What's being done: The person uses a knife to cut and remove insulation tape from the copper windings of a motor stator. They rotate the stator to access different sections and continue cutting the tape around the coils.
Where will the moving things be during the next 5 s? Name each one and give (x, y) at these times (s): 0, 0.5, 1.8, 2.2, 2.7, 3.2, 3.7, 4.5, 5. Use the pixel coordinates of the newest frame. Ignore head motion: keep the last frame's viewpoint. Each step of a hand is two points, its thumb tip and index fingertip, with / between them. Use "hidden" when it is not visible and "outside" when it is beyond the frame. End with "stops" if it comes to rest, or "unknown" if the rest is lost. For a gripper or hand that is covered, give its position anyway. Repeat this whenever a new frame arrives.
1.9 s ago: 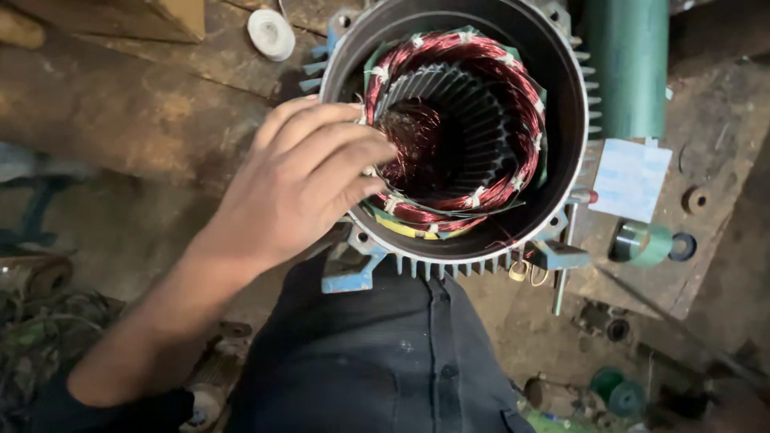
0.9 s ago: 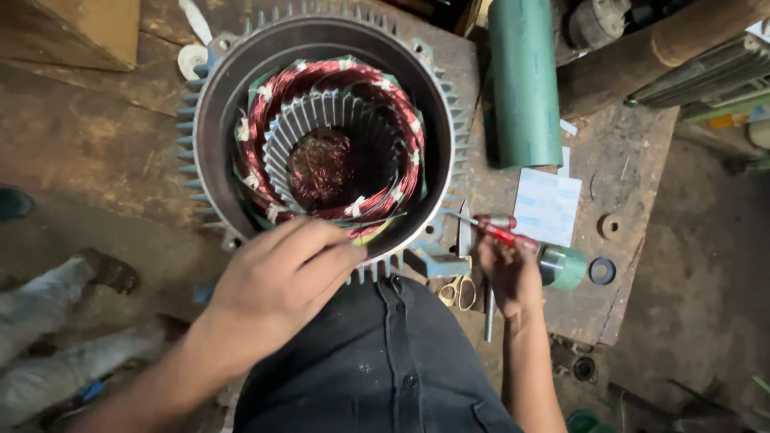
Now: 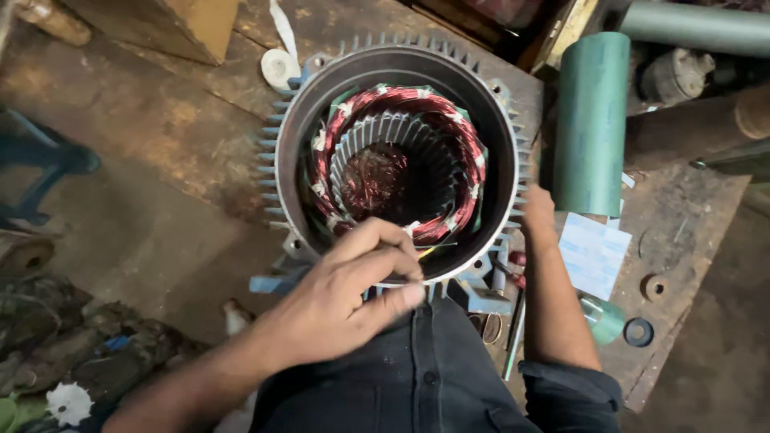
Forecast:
flat metal knife: hidden (609, 282) (488, 281) (488, 309) (511, 337) (484, 328) (447, 311) (442, 350) (393, 373)
left hand: (415, 292)/(410, 275) (401, 244)/(408, 247) (429, 260)/(435, 250) (427, 268)/(439, 254) (427, 265)/(431, 245) (422, 269)/(428, 258) (415, 258)/(427, 253) (380, 318)/(404, 309) (392, 270)/(410, 257)
right hand: (514, 187)/(517, 177) (563, 297)/(577, 282) (477, 275)/(488, 272) (478, 318)/(518, 293) (462, 338)/(449, 332) (426, 309)/(443, 294) (414, 303)/(450, 283) (398, 334)/(409, 319) (387, 341)/(411, 320)

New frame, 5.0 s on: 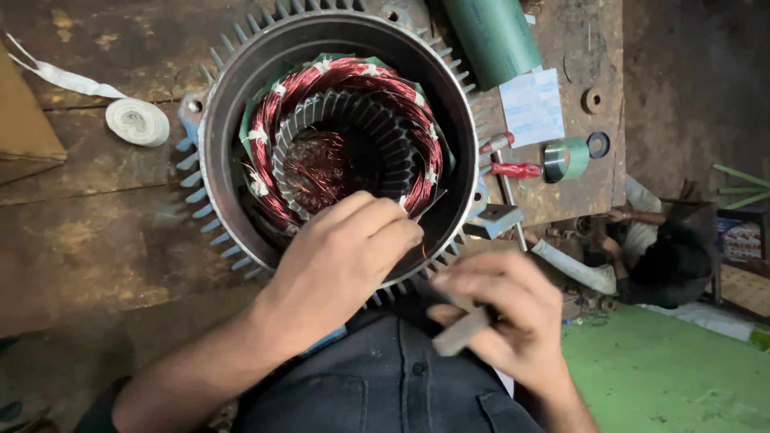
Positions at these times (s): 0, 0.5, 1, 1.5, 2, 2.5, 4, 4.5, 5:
flat metal knife: (464, 330) (439, 267) (440, 260) (471, 242) (442, 283) (423, 334) (413, 248) (415, 270) (408, 201)
left hand: (408, 252)/(416, 231) (378, 283)/(397, 264) (378, 271)/(394, 247) (376, 282)/(403, 264) (414, 232)/(416, 221) (409, 166)/(395, 131) (410, 315)/(397, 318) (409, 306)/(403, 303) (383, 339)/(395, 297)
right hand: (439, 307)/(450, 279) (437, 263)/(431, 245) (443, 261)/(438, 242) (456, 259)/(456, 239) (435, 291)/(423, 274) (428, 339)/(418, 317) (443, 270)/(414, 243) (452, 272)/(421, 250) (457, 239)/(422, 203)

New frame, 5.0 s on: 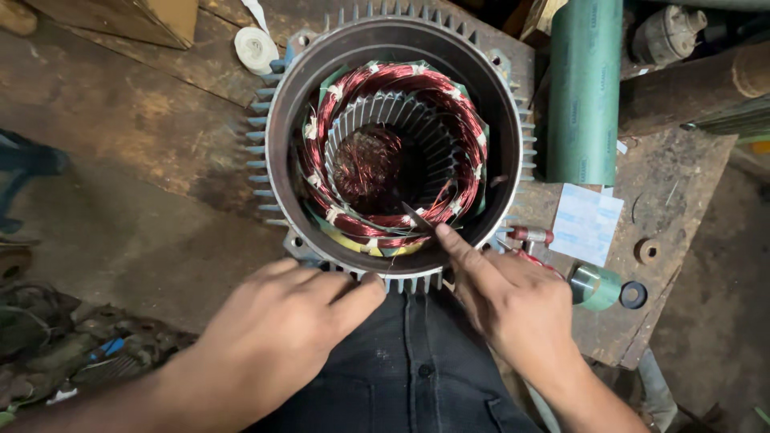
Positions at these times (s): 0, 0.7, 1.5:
flat metal knife: (427, 225) (395, 295) (425, 237)
left hand: (333, 324)/(366, 294) (357, 316)/(361, 303) (355, 313)/(368, 295)
right hand: (451, 285)/(438, 231) (433, 315)/(405, 274) (452, 294)/(431, 250)

